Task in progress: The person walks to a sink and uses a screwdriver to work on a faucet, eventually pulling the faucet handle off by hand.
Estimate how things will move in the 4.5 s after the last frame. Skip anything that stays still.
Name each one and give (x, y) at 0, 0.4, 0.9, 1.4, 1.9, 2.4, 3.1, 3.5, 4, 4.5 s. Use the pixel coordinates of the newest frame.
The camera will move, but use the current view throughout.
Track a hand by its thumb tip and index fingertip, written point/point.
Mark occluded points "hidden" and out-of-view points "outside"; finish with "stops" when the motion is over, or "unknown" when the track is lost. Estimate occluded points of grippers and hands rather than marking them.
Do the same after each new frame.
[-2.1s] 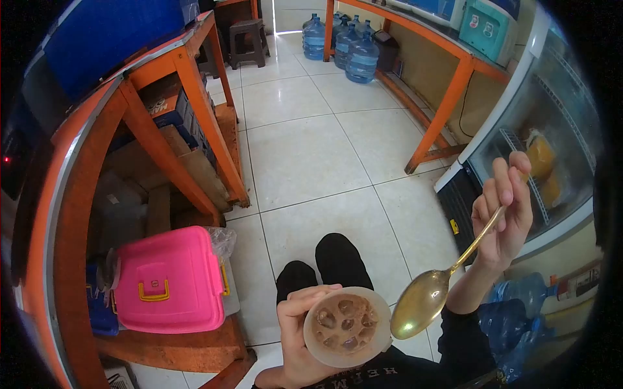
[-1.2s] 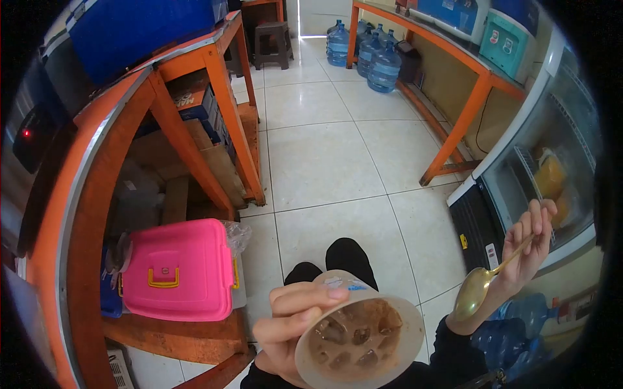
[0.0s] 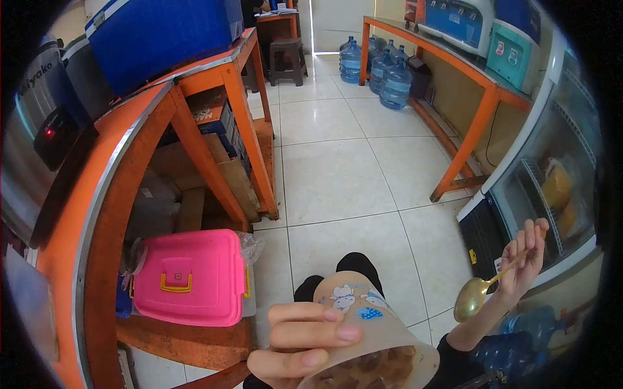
plastic cup of iced drink: (364, 336) (367, 337) (370, 335) (368, 333) (369, 335) (372, 340) (370, 291) (332, 240) hidden hidden
gold spoon: (487, 284) (488, 284) (488, 283) (487, 282) (485, 281) (486, 280) (444, 262) (375, 189) hidden hidden
left hand: (311, 374)/(289, 348) (307, 382)/(285, 354) (301, 383)/(284, 359) (304, 382)/(281, 359) (304, 382)/(277, 363) outside/(285, 377) (392, 300)/(346, 263) (371, 243)/(293, 220) unknown

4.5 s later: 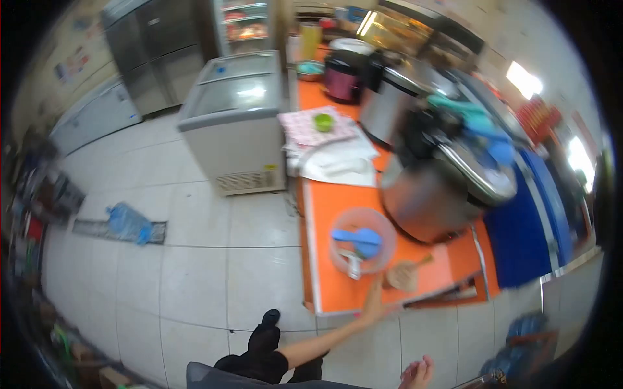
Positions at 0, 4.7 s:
left hand: (398, 302)/(385, 275) (38, 160)/(38, 161)
right hand: (420, 362)/(420, 354) (50, 148)/(50, 148)

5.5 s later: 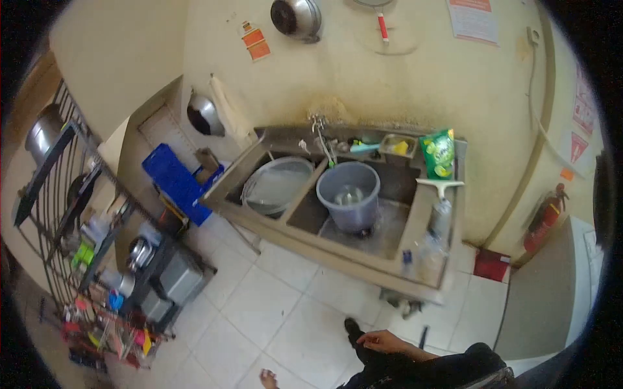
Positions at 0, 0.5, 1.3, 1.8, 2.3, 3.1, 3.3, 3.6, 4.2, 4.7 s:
left hand: (266, 367)/(260, 363) (260, 214)/(254, 212) (313, 112)/(312, 109) (314, 112)/(317, 114) (314, 117)/(316, 119) stops
right hand: (365, 342)/(359, 338) (312, 170)/(308, 165) (320, 125)/(318, 122) (322, 125)/(320, 123) (318, 126)/(318, 122) (320, 156)/(325, 155) (316, 158)/(321, 157) (317, 130)/(320, 124) (319, 122)/(321, 121) (321, 125)/(319, 123)

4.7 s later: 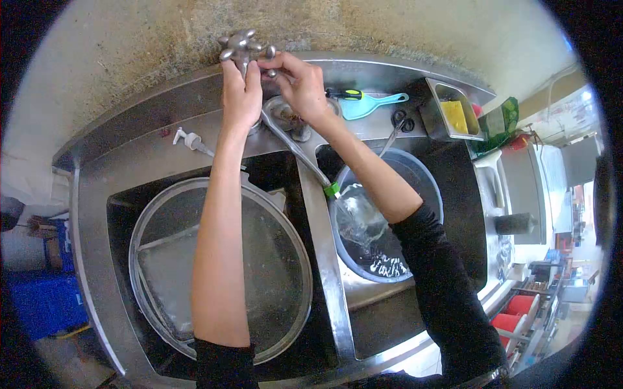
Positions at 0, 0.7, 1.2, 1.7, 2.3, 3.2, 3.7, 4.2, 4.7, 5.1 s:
left hand: (255, 57)/(243, 50) (254, 55)/(245, 53) (255, 58)/(245, 55) (255, 56)/(244, 51) (252, 57)/(243, 54) (253, 58)/(242, 55) (253, 57)/(242, 56) (254, 56)/(242, 54) (215, 108)/(186, 100) outside/(149, 386)
right hand: (273, 71)/(265, 63) (268, 70)/(267, 60) (265, 68)/(265, 57) (264, 65)/(265, 58) (263, 62)/(266, 59) (261, 60)/(267, 61) (257, 61)/(263, 58) (256, 59)/(262, 57) stops

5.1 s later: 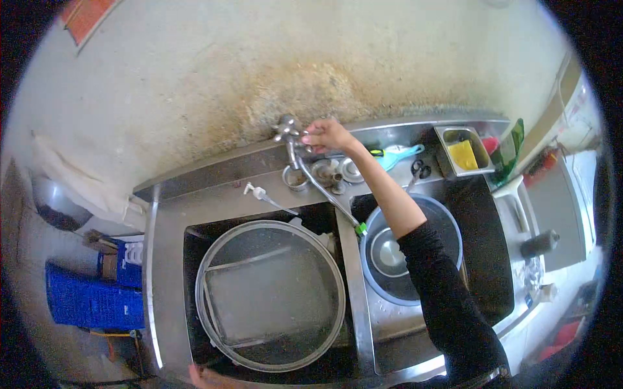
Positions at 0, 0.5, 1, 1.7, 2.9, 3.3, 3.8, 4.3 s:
left hand: (202, 364)/(190, 361) (198, 385)/(192, 386) (202, 388)/outside (220, 320)/(218, 311) (314, 147)/(287, 138) (310, 146)/(288, 138) (311, 143)/(286, 141) (313, 141)/(286, 142)

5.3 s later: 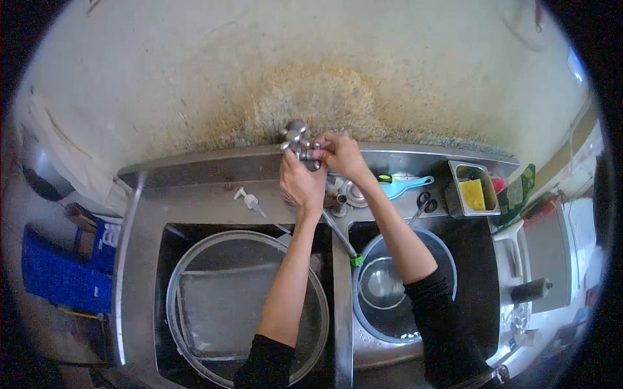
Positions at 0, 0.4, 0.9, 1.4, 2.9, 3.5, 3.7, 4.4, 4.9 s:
blue-gray plastic bucket: (403, 285) (403, 285) (403, 285) (403, 285) (414, 304) (418, 303) stops
right hand: (316, 151)/(317, 144) (314, 150)/(319, 142) (310, 153)/(314, 143) (371, 201)/(379, 182) (456, 313)/(459, 308) (456, 313)/(464, 308) (455, 314)/(463, 308) (380, 204)/(379, 181) (315, 145)/(313, 143)

